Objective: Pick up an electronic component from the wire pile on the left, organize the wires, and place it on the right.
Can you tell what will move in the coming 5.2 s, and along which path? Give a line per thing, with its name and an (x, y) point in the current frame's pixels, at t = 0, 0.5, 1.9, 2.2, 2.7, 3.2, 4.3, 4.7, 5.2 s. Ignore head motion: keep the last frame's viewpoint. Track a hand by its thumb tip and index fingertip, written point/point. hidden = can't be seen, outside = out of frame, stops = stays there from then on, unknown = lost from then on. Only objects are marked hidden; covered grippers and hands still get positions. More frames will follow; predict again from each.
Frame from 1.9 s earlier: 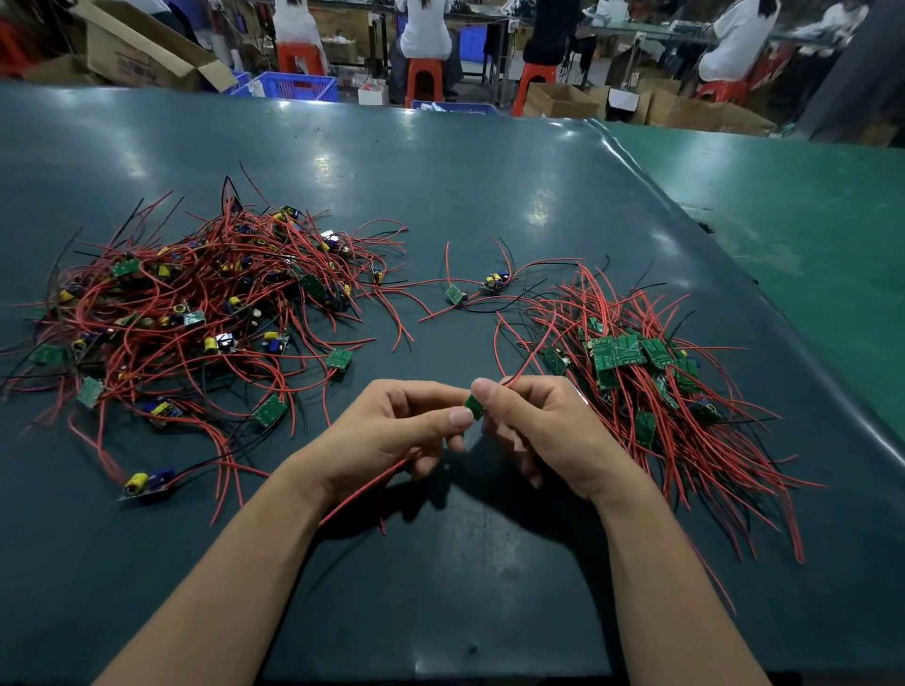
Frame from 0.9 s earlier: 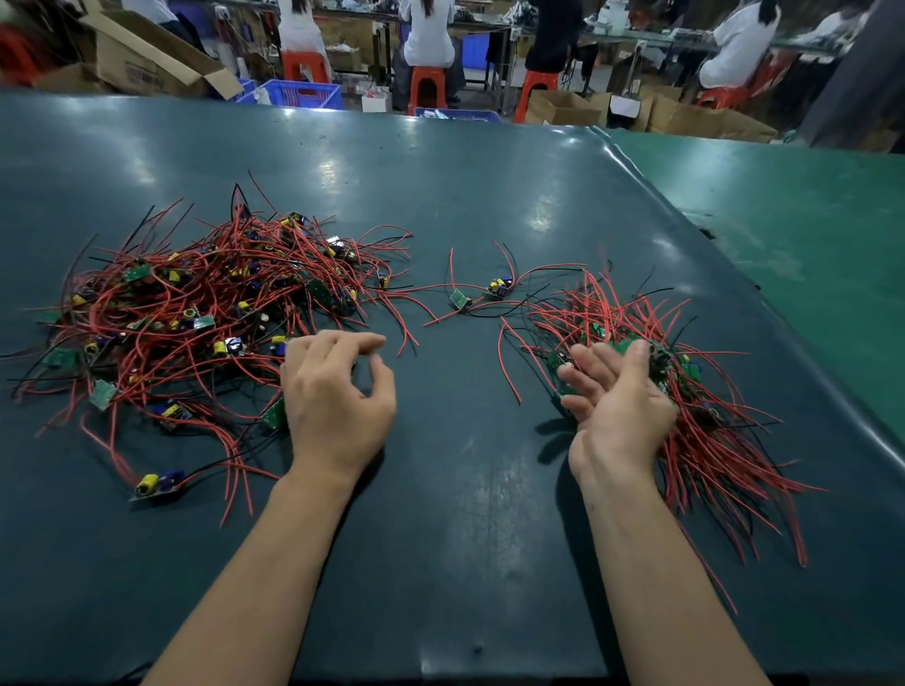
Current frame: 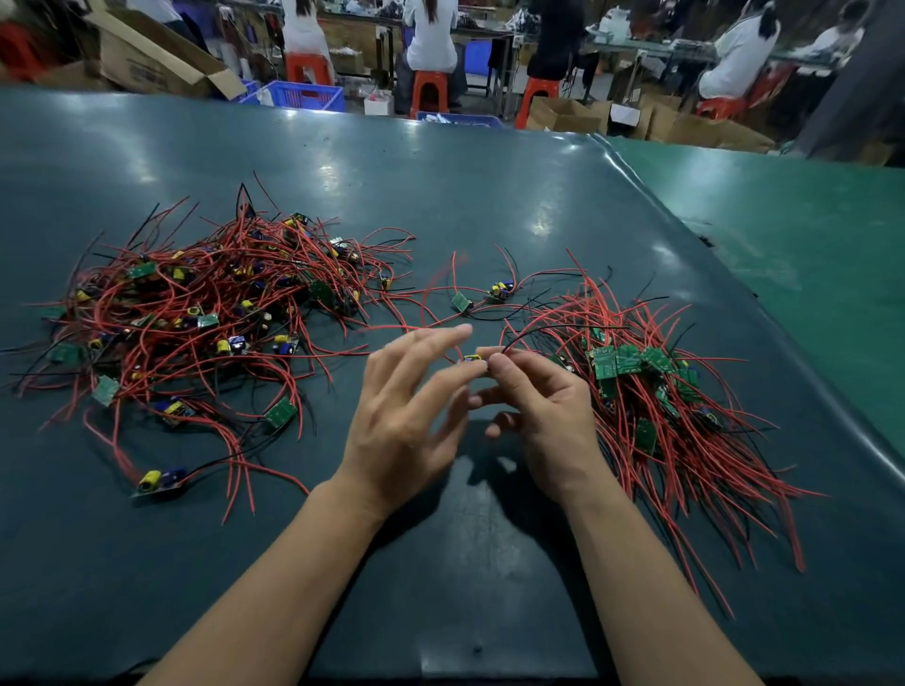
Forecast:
green circuit board with red and black wires: (474, 359) (461, 367) (433, 357) (387, 336) (446, 410) (455, 431) (447, 447) (447, 446) (458, 434)
left hand: (468, 378)/(473, 364) (463, 377)/(460, 363) (434, 363)/(431, 346) (372, 321)/(367, 330) (460, 372)/(477, 405) (482, 395)/(476, 437) (479, 415)/(464, 456) (477, 411)/(464, 452) (479, 397)/(473, 439)
right hand: (489, 359)/(477, 358) (480, 364)/(475, 362) (567, 345)/(552, 336) (554, 345)/(553, 333) (469, 380)/(453, 387) (490, 364)/(505, 369) (518, 356)/(516, 337) (541, 348)/(534, 340) (481, 371)/(472, 383)

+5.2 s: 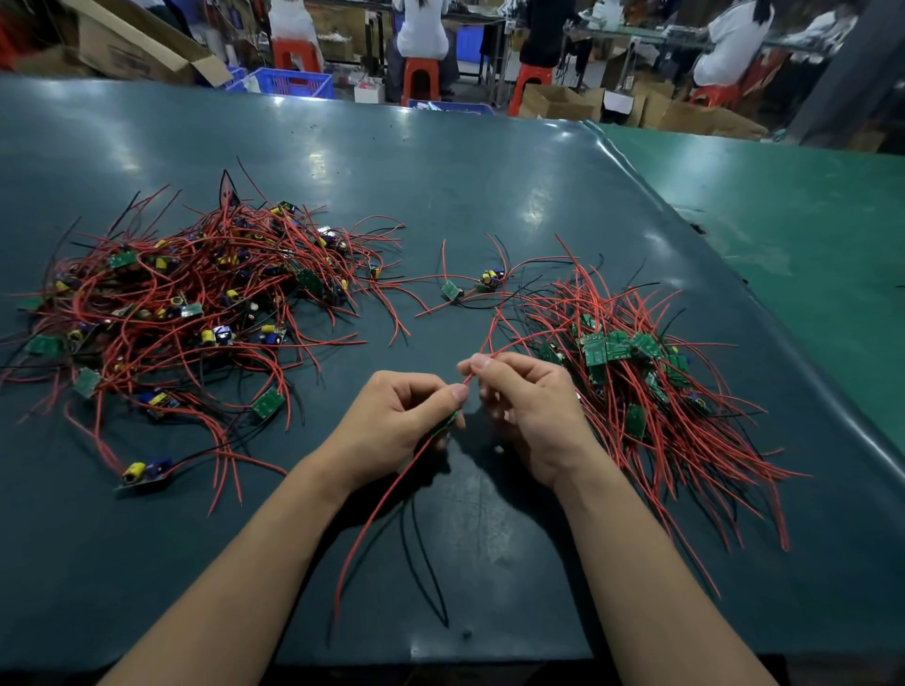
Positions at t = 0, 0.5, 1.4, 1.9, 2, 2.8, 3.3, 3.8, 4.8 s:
green circuit board with red and black wires: (445, 423) (434, 395) (442, 425) (442, 415) (448, 412) (578, 324) (592, 351) stops
green circuit board with red and black wires: (216, 335) (216, 335) (216, 335) (216, 335) (216, 335) (216, 335) (216, 335) (269, 334) (400, 331)
left hand: (468, 386)/(461, 428) (443, 356)/(462, 389) (465, 390)/(468, 421) (463, 384)/(464, 364) (469, 382)/(468, 385) (399, 332)/(410, 335) (407, 342)/(415, 342) (283, 368)/(262, 319) (397, 335)/(395, 299)
right hand: (470, 359)/(461, 371) (527, 319)/(493, 355) (497, 336)/(496, 396) (424, 420)/(432, 452) (426, 411)/(429, 446) (585, 325)/(534, 334) (528, 328)/(510, 320) (511, 344)/(497, 366) (483, 344)/(462, 363)

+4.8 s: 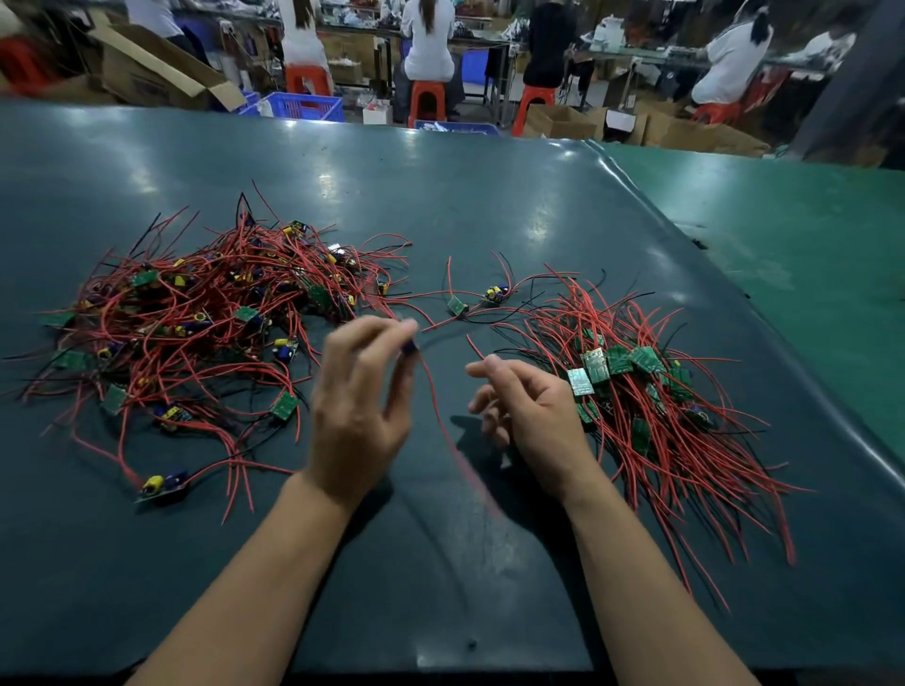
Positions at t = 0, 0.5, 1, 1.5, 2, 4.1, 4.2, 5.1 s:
green circuit board with red and black wires: (407, 345) (464, 363) (466, 366) (441, 363) (469, 301) stops
green circuit board with red and black wires: (284, 406) (284, 406) (284, 406) (284, 406) (284, 406) (452, 371) (438, 362) (449, 376)
left hand: (405, 349)/(403, 314) (454, 382)/(454, 352) (452, 371)/(455, 377) (421, 351)/(438, 356) (418, 353)/(437, 353) unknown
right hand: (487, 358)/(467, 375) (466, 379)/(459, 351) (485, 361)/(484, 364) (467, 371)/(470, 368) (475, 310)/(481, 307) (471, 353)/(472, 356) (489, 347)/(491, 349) (489, 346)/(491, 363)

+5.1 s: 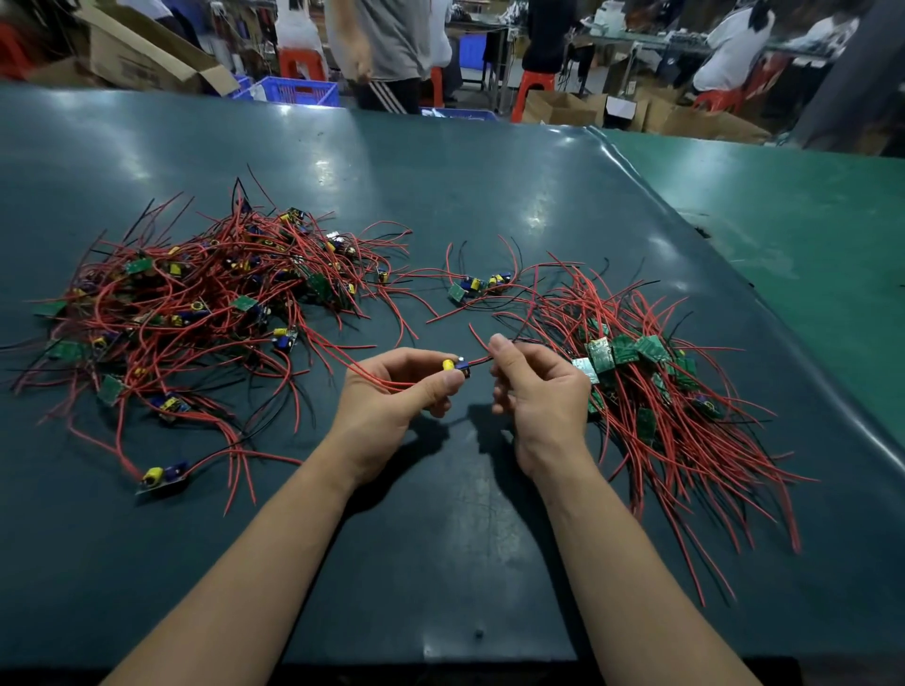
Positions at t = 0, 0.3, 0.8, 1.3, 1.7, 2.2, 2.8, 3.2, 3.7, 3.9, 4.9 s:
green circuit board with red and black wires: (455, 366) (457, 371) (457, 370) (462, 374) (464, 376) (453, 365) (427, 341) (383, 340) (457, 401) (457, 407) (458, 423)
left hand: (458, 382)/(458, 366) (460, 386)/(460, 370) (459, 383)/(459, 367) (464, 387)/(463, 372) (465, 392)/(466, 374) (456, 378)/(456, 360) (425, 347)/(429, 339) (374, 315)/(397, 325) (469, 379)/(473, 395) (471, 381)/(475, 400) (473, 400)/(472, 416)
right hand: (494, 336)/(496, 354) (526, 339)/(529, 330) (539, 339)/(540, 334) (562, 345)/(566, 331) (571, 341)/(568, 329) (517, 338)/(503, 342) (554, 345)/(558, 320) (492, 345)/(479, 355) (467, 359)/(468, 368) (473, 355)/(477, 366) (501, 349)/(504, 334)

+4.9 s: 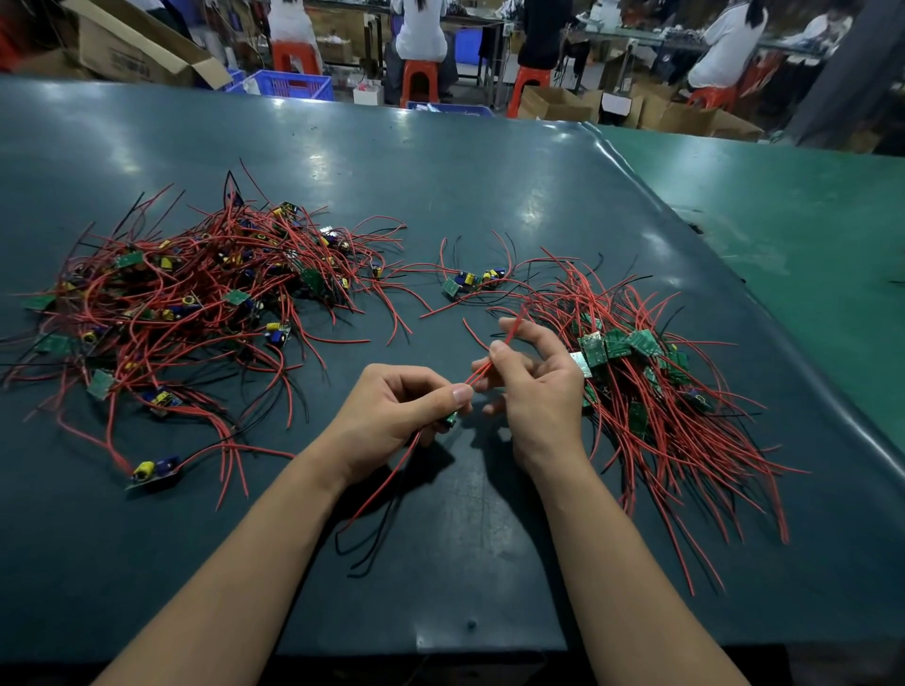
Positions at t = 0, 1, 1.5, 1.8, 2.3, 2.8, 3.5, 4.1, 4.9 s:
green circuit board with red and black wires: (451, 416) (455, 438) (450, 375) (530, 320) (566, 353) (597, 382) stops
green circuit board with red and black wires: (277, 332) (277, 332) (277, 332) (277, 332) (277, 332) (277, 332) (277, 334) (357, 333) (488, 330)
left hand: (466, 393)/(465, 409) (479, 414)/(476, 430) (441, 353)/(467, 371) (341, 303)/(375, 318) (360, 313)/(383, 328) (377, 338)/(370, 339) (287, 364)/(270, 344) (463, 370)/(463, 363) (359, 361)/(344, 338)
right hand: (495, 343)/(497, 328) (534, 332)/(531, 331) (437, 390)/(442, 411) (512, 330)/(521, 326) (594, 347)/(567, 328) (466, 348)/(453, 384) (489, 343)/(473, 377) (462, 380)/(449, 364) (571, 320)/(556, 318)

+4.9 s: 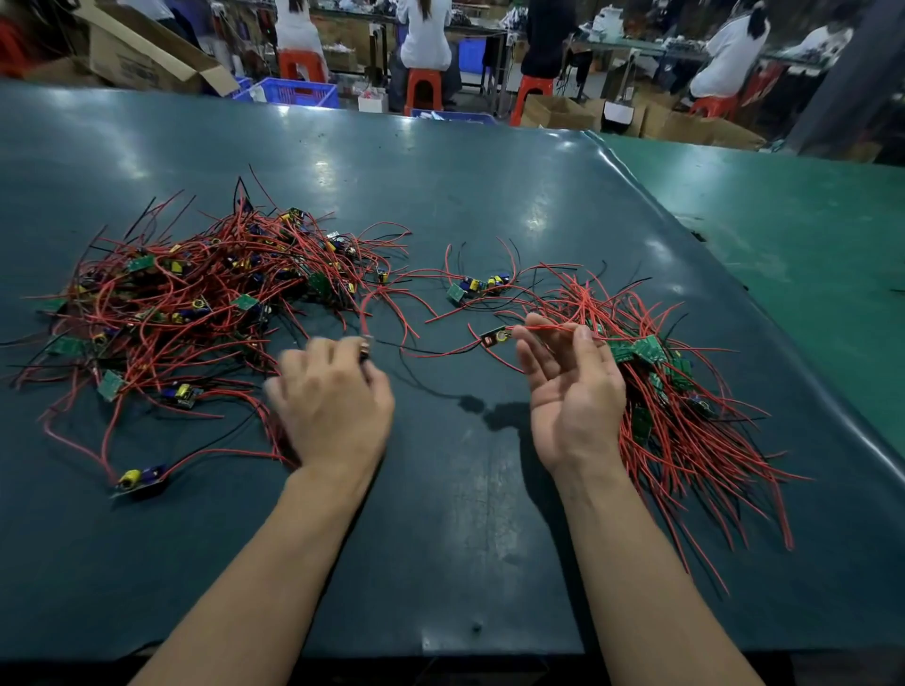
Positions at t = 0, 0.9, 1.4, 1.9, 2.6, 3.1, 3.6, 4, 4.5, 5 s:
green circuit board with red and black wires: (495, 337) (453, 355) (457, 362) (448, 362) (465, 374) (460, 375) (437, 352) (446, 360) (460, 370) (462, 373)
small circuit board with red and black wires: (363, 348) (336, 355) stops
left hand: (365, 366)/(351, 343) (446, 373)/(454, 345) (467, 376)/(461, 358) (462, 374)/(457, 358) (473, 387)/(469, 371) (468, 387)/(464, 373) (441, 367)/(445, 351) (454, 372)/(450, 355) (468, 383)/(462, 365) (469, 385)/(465, 366)
right hand: (576, 327)/(561, 325) (470, 359)/(467, 358) (475, 348)/(481, 363) (463, 361)/(457, 351) (525, 330)/(521, 353) (559, 331)/(560, 360) (558, 328)/(581, 351) (471, 356)/(460, 354) (521, 338)/(510, 356) (564, 338)/(555, 324)

